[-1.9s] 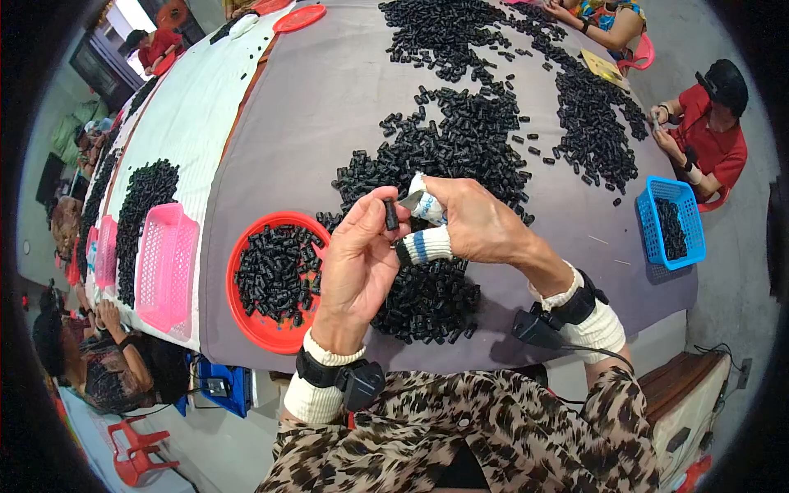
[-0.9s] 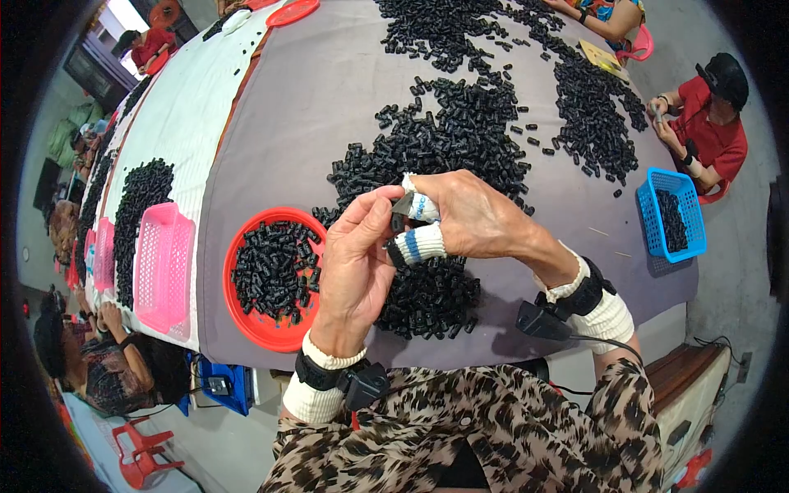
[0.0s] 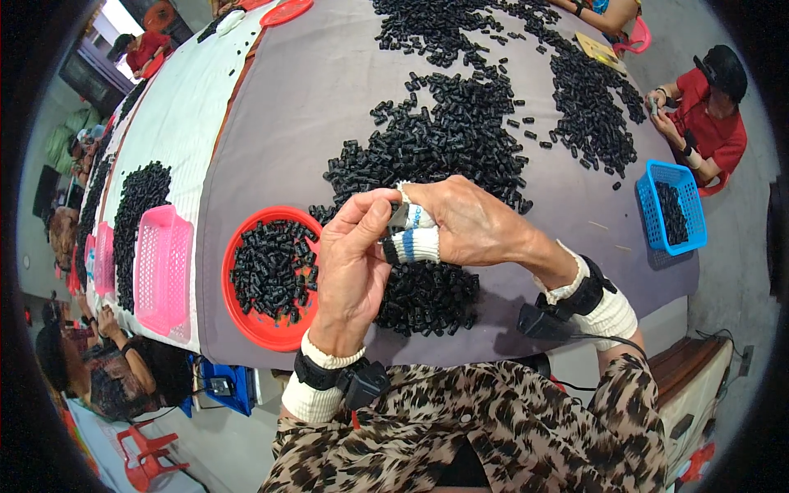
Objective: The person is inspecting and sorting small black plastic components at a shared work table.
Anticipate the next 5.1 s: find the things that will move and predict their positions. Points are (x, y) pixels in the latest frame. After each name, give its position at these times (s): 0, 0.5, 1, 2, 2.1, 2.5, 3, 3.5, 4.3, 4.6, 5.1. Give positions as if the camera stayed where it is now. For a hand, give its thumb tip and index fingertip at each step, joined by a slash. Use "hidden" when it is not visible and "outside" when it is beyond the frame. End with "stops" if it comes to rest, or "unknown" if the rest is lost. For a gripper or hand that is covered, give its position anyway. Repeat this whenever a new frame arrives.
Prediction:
small metal trimming blade: (399, 216) (407, 202) (406, 209) (417, 196) (417, 196) (409, 206) (411, 215) (413, 206) (406, 214) (408, 214) (445, 169)
small black plastic component: (394, 229) (399, 222) (401, 227) (403, 215) (402, 215) (405, 223) (405, 228) (400, 224) (400, 226) (382, 224) hidden
left hand: (377, 202)/(392, 193) (374, 200)/(395, 189) (380, 205)/(397, 194) (385, 203)/(398, 187) (381, 202)/(398, 187) (386, 207)/(399, 192) (388, 206)/(402, 192) (377, 209)/(394, 193) (381, 208)/(396, 193) (362, 214)/(377, 196) (329, 239)/(329, 229)
right hand: (390, 253)/(418, 222) (395, 253)/(421, 217) (394, 251)/(420, 220) (399, 246)/(421, 213) (400, 245)/(420, 211) (400, 251)/(422, 219) (401, 250)/(426, 225) (405, 253)/(417, 223) (396, 249)/(429, 223) (395, 256)/(415, 227) (448, 183)/(453, 186)

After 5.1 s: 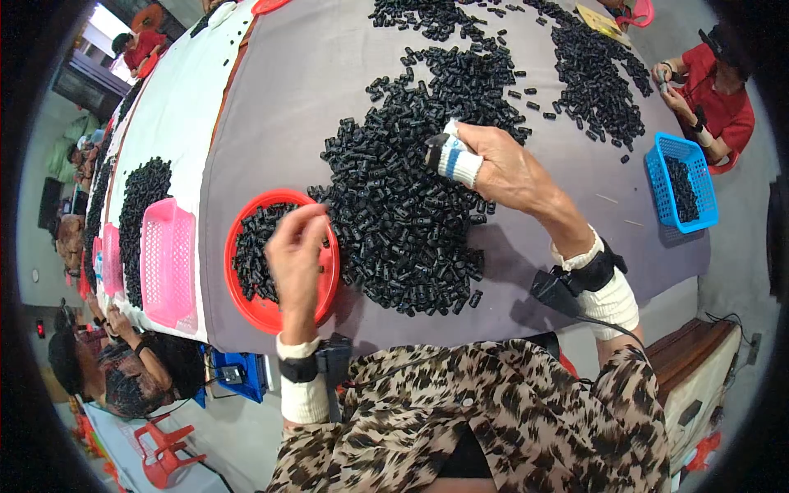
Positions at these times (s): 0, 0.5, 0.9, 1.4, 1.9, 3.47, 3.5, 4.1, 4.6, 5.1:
small metal trimming blade: (436, 141) (458, 158) (439, 161) (360, 167) (362, 166) (393, 172) (392, 173) (385, 178) (386, 186) (391, 179)
small black plastic component: hidden hidden (364, 178) (325, 191) (336, 190) (373, 192) (373, 193) (378, 198) stops
left hand: (322, 221)/(321, 211) (429, 210)/(436, 196) (356, 177)/(362, 153) (303, 192)/(325, 159) (311, 187)/(322, 167) (345, 180)/(365, 162) (346, 181)/(366, 161) (353, 182)/(372, 163) stops
right hand: (440, 155)/(447, 158) (468, 174)/(476, 172) (436, 187)/(449, 182) (344, 220)/(365, 188) (347, 220)/(365, 185) (380, 226)/(397, 192) (380, 226)/(397, 193) (380, 230)/(391, 186) (380, 231)/(392, 194) (382, 232)/(404, 197)

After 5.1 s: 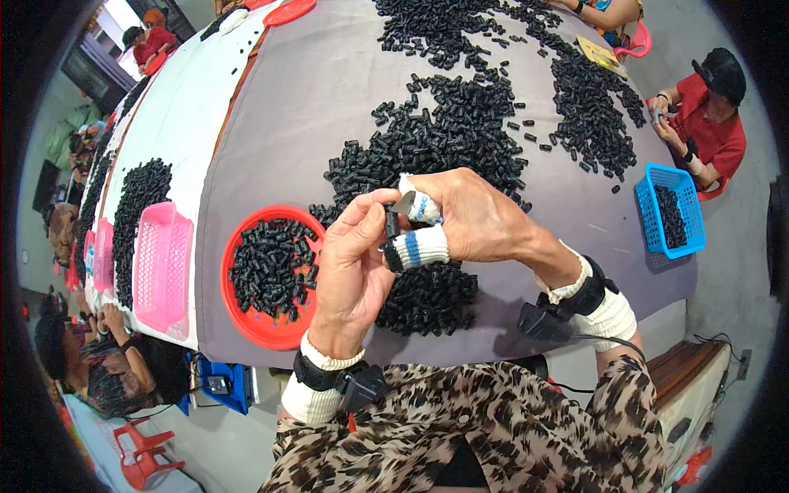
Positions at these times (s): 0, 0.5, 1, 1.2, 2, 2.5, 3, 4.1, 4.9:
small metal trimming blade: (403, 203) (399, 207) (399, 214) (397, 220) (393, 210) (393, 211) (393, 215) (397, 206) (395, 195)
small black plastic component: (392, 223) (394, 226) (395, 230) (392, 233) (389, 226) (388, 227) (391, 231) (389, 226) (305, 240)
left hand: (369, 206)/(388, 192) (373, 205)/(391, 191) (378, 209)/(392, 197) (373, 210)/(389, 197) (362, 217)/(382, 194) (366, 218)/(383, 198) (370, 220)/(383, 197) (365, 218)/(383, 200) (292, 223)/(303, 214)
right hand: (394, 251)/(413, 220) (394, 254)/(419, 223) (390, 255)/(417, 229) (389, 253)/(411, 226) (391, 256)/(419, 222) (389, 256)/(423, 220) (389, 255)/(421, 220) (390, 256)/(411, 220) (389, 225)/(404, 207)

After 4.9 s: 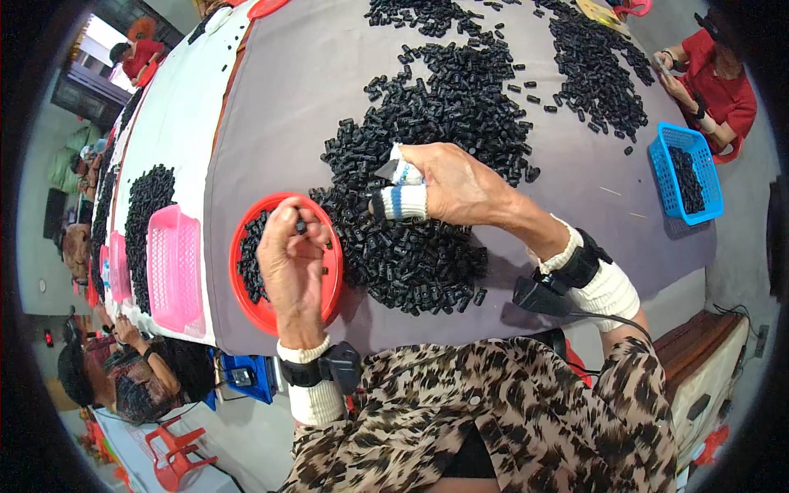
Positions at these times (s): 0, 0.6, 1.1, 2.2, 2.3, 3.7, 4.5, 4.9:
small metal trimming blade: (387, 170) (423, 167) (422, 166) (398, 139) (397, 145) (414, 143) (385, 166) (386, 171)
small black plastic component: hidden hidden (357, 183) (354, 173) (355, 172) (376, 169) (375, 189) (378, 191)
left hand: (284, 210)/(296, 199) (396, 233)/(384, 224) (341, 180)/(351, 159) (336, 175)/(348, 141) (336, 174)/(349, 141) (347, 165)/(363, 146) (350, 173)/(366, 155) (353, 173)/(371, 158)
right hand: (383, 202)/(399, 182) (430, 188)/(440, 182) (418, 192)/(426, 179) (376, 196)/(389, 157) (378, 203)/(391, 162) (386, 183)/(399, 157) (379, 221)/(405, 182) (386, 225)/(397, 184)

